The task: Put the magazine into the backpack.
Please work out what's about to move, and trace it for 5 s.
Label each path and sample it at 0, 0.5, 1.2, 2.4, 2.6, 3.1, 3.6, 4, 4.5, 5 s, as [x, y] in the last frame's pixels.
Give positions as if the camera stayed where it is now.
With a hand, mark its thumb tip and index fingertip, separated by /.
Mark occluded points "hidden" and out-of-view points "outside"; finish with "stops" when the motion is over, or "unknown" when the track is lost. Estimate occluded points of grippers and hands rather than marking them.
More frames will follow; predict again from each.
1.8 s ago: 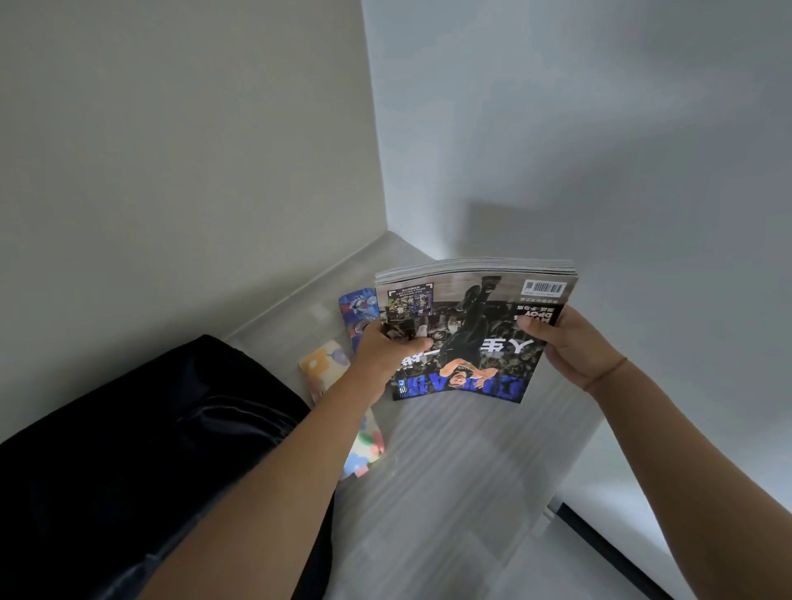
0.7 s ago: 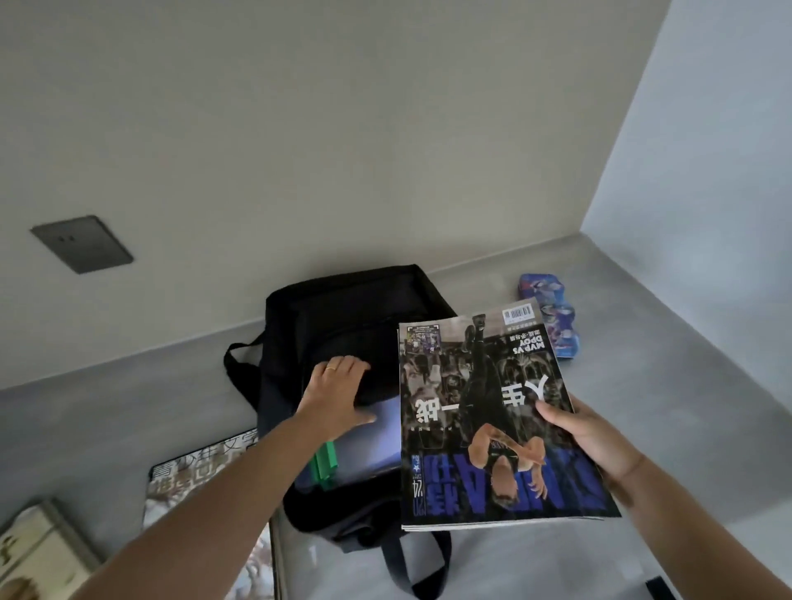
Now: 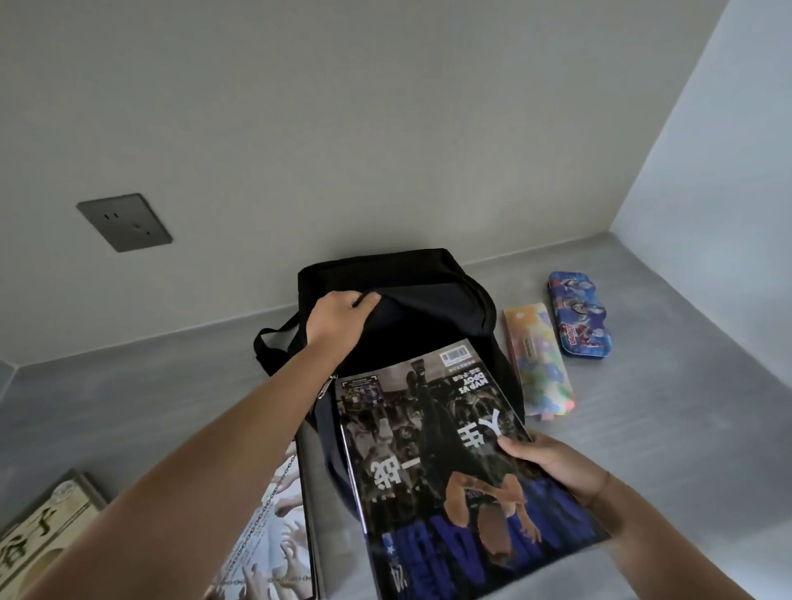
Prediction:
stack of magazines with dark basketball cover: [455, 468] [424, 396] [410, 370] [404, 392] stops
stack of magazines with woman in white cover: [266, 532] [266, 532] [266, 532] [209, 548] [213, 544] [141, 464] [195, 457] [244, 449] [441, 378] [500, 497]
black Nike backpack: [402, 359] [410, 389] [406, 384] [388, 389] [388, 389] [388, 389] [388, 389] [388, 389] [346, 389] [392, 373]
left hand: [374, 290]/[355, 322] [377, 310]/[362, 336] [382, 319]/[388, 317] [203, 490]/[203, 501] [220, 488]/[216, 489] [127, 441]/[126, 431] [182, 478]/[177, 464] [215, 439]/[197, 436] [356, 350]/[365, 369] [388, 298]/[385, 297]
right hand: [496, 439]/[480, 449] [453, 390]/[463, 381] [458, 370]/[456, 345] [284, 491]/[287, 487] [283, 510]/[279, 502] [233, 441]/[223, 412] [248, 465]/[238, 433] [296, 469]/[287, 446] [483, 407]/[475, 386] [570, 526]/[541, 493]

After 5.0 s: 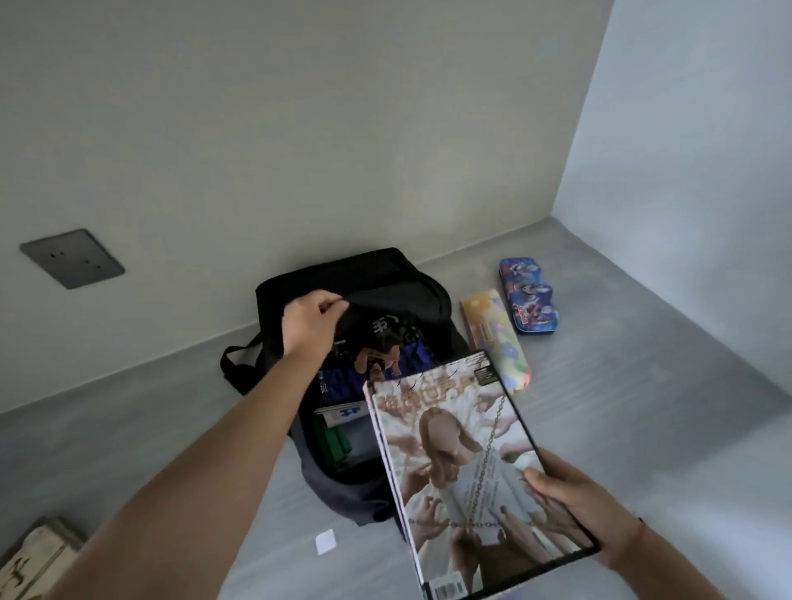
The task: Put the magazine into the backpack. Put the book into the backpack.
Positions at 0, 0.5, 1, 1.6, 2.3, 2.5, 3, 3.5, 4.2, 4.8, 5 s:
stack of magazines with woman in white cover: [468, 470] [380, 375] [376, 360] [376, 356] [377, 368] stops
beige hardcover book with old man portrait: [35, 567] [35, 567] [35, 567] [35, 567] [35, 567] outside outside [52, 597] [380, 390] [452, 457] [418, 444]
black Nike backpack: [359, 371] [372, 380] [379, 381] [384, 381] [362, 358] [362, 358] [362, 358] [362, 358] [362, 358] [356, 367] [357, 367]
left hand: [342, 300]/[340, 299] [346, 302]/[344, 300] [352, 307]/[352, 306] [350, 327]/[351, 323] [39, 536]/[60, 522] outside outside outside [310, 346]/[294, 338] [345, 348]/[343, 349] [339, 317]/[337, 318]
right hand: [520, 479]/[500, 458] [412, 362]/[413, 358] [421, 364]/[434, 343] [407, 355]/[421, 333] [153, 513]/[162, 473] [98, 579]/[121, 531] [59, 574]/[72, 587] [60, 561]/[90, 538] [407, 381]/[402, 362] [480, 439]/[477, 416] [449, 413]/[443, 398]

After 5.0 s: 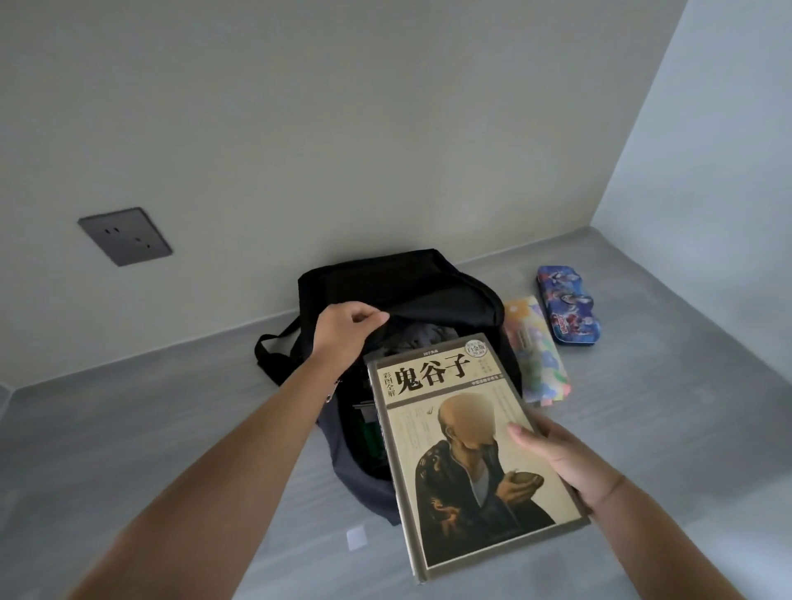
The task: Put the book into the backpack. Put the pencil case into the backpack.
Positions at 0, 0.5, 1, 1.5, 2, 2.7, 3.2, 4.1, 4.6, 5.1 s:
beige hardcover book with old man portrait: [468, 448] [428, 385] [417, 371] [412, 343] [411, 348] hidden hidden hidden hidden hidden
black Nike backpack: [390, 365] [409, 381] [408, 383] [407, 384] [411, 383] stops
left hand: [386, 313]/[384, 314] [376, 300]/[374, 302] [375, 297]/[375, 301] [375, 300]/[374, 305] [351, 307]/[328, 312] [376, 360]/[383, 379] [378, 359]/[359, 327] [404, 319]/[390, 305] [388, 273]/[392, 266] [391, 281]/[393, 274]
right hand: [509, 419]/[492, 403] [453, 353]/[454, 365] [460, 385]/[457, 390] [445, 350]/[440, 351] [476, 285]/[477, 303] [539, 371]/[496, 370] [493, 337]/[481, 333] [440, 373]/[426, 350] [472, 340]/[460, 318] [521, 348]/[537, 357]

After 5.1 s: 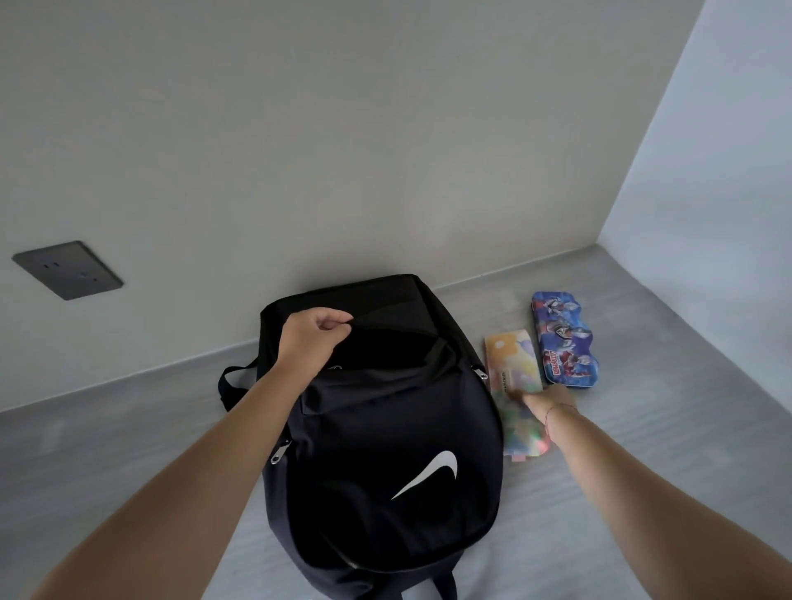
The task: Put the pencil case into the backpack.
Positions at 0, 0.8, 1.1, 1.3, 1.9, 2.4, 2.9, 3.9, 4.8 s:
pastel floral pencil pouch: [517, 393] [374, 450] [369, 390] [338, 386] [305, 383] hidden hidden hidden hidden
blue cartoon tin pencil case: [564, 339] [564, 339] [564, 339] [564, 339] [564, 339] [564, 339] [564, 337] [551, 332] [380, 395]
black Nike backpack: [381, 433] [377, 439] [376, 439] [380, 441] [381, 439] [370, 441] [375, 397] [375, 397] [379, 433]
left hand: [350, 324]/[353, 315] [346, 322]/[349, 313] [348, 327]/[352, 317] [349, 343]/[355, 329] [303, 359]/[311, 342] [304, 360]/[312, 342] [466, 331]/[466, 315] [536, 322]/[534, 344] [320, 341]/[322, 329]
right hand: [505, 392]/[525, 401] [411, 403]/[407, 409] [414, 357]/[414, 364] [401, 344]/[405, 351] [351, 377]/[348, 372] [368, 365]/[359, 359] [558, 349]/[589, 348] [557, 315]/[540, 321] [388, 371]/[382, 383]

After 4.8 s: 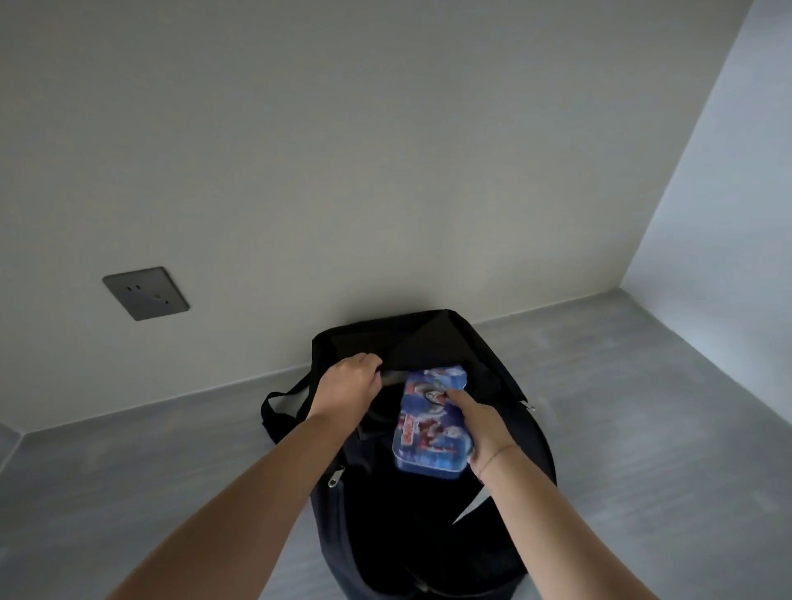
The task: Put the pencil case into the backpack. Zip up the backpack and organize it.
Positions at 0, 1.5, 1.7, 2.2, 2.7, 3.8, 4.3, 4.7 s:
blue cartoon tin pencil case: [433, 421] [411, 383] [426, 380] [417, 385] [417, 385] hidden hidden hidden
left hand: [376, 366]/[376, 355] [353, 381]/[351, 380] [363, 382]/[362, 382] [368, 419]/[364, 409] [363, 421]/[360, 415] [362, 410]/[362, 403] [459, 368]/[451, 367] [457, 380]/[450, 380]
right hand: [441, 397]/[432, 410] [396, 384]/[392, 402] [383, 385]/[381, 390] [412, 397]/[426, 415] [371, 404]/[376, 421] [470, 354]/[469, 363] [482, 353]/[482, 361] [505, 355]/[504, 362]

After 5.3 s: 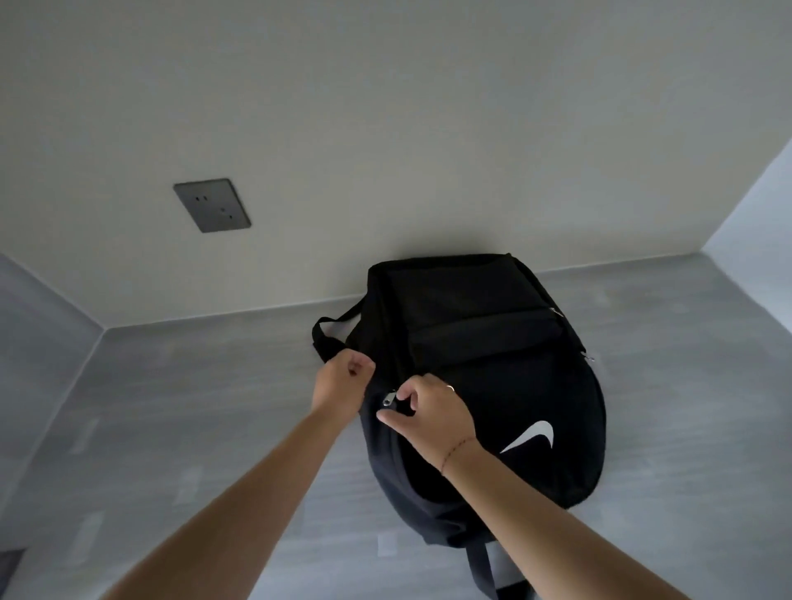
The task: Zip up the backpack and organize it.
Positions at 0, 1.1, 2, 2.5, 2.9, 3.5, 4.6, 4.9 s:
black Nike backpack: [480, 393] [466, 401] [461, 408] [456, 410] [468, 406] [471, 397] [479, 381] [482, 375]
left hand: [370, 361]/[372, 364] [393, 390]/[391, 412] [464, 509]/[467, 494] [446, 485]/[447, 476] [525, 539]/[508, 498] [544, 521]/[519, 499] [630, 465]/[586, 435] [624, 421]/[605, 433]
right hand: [380, 405]/[398, 396] [428, 458]/[427, 482] [482, 533]/[482, 553] [536, 528]/[539, 553] [561, 532]/[564, 554] [610, 500]/[615, 515] [637, 415]/[638, 427] [640, 408]/[640, 417]

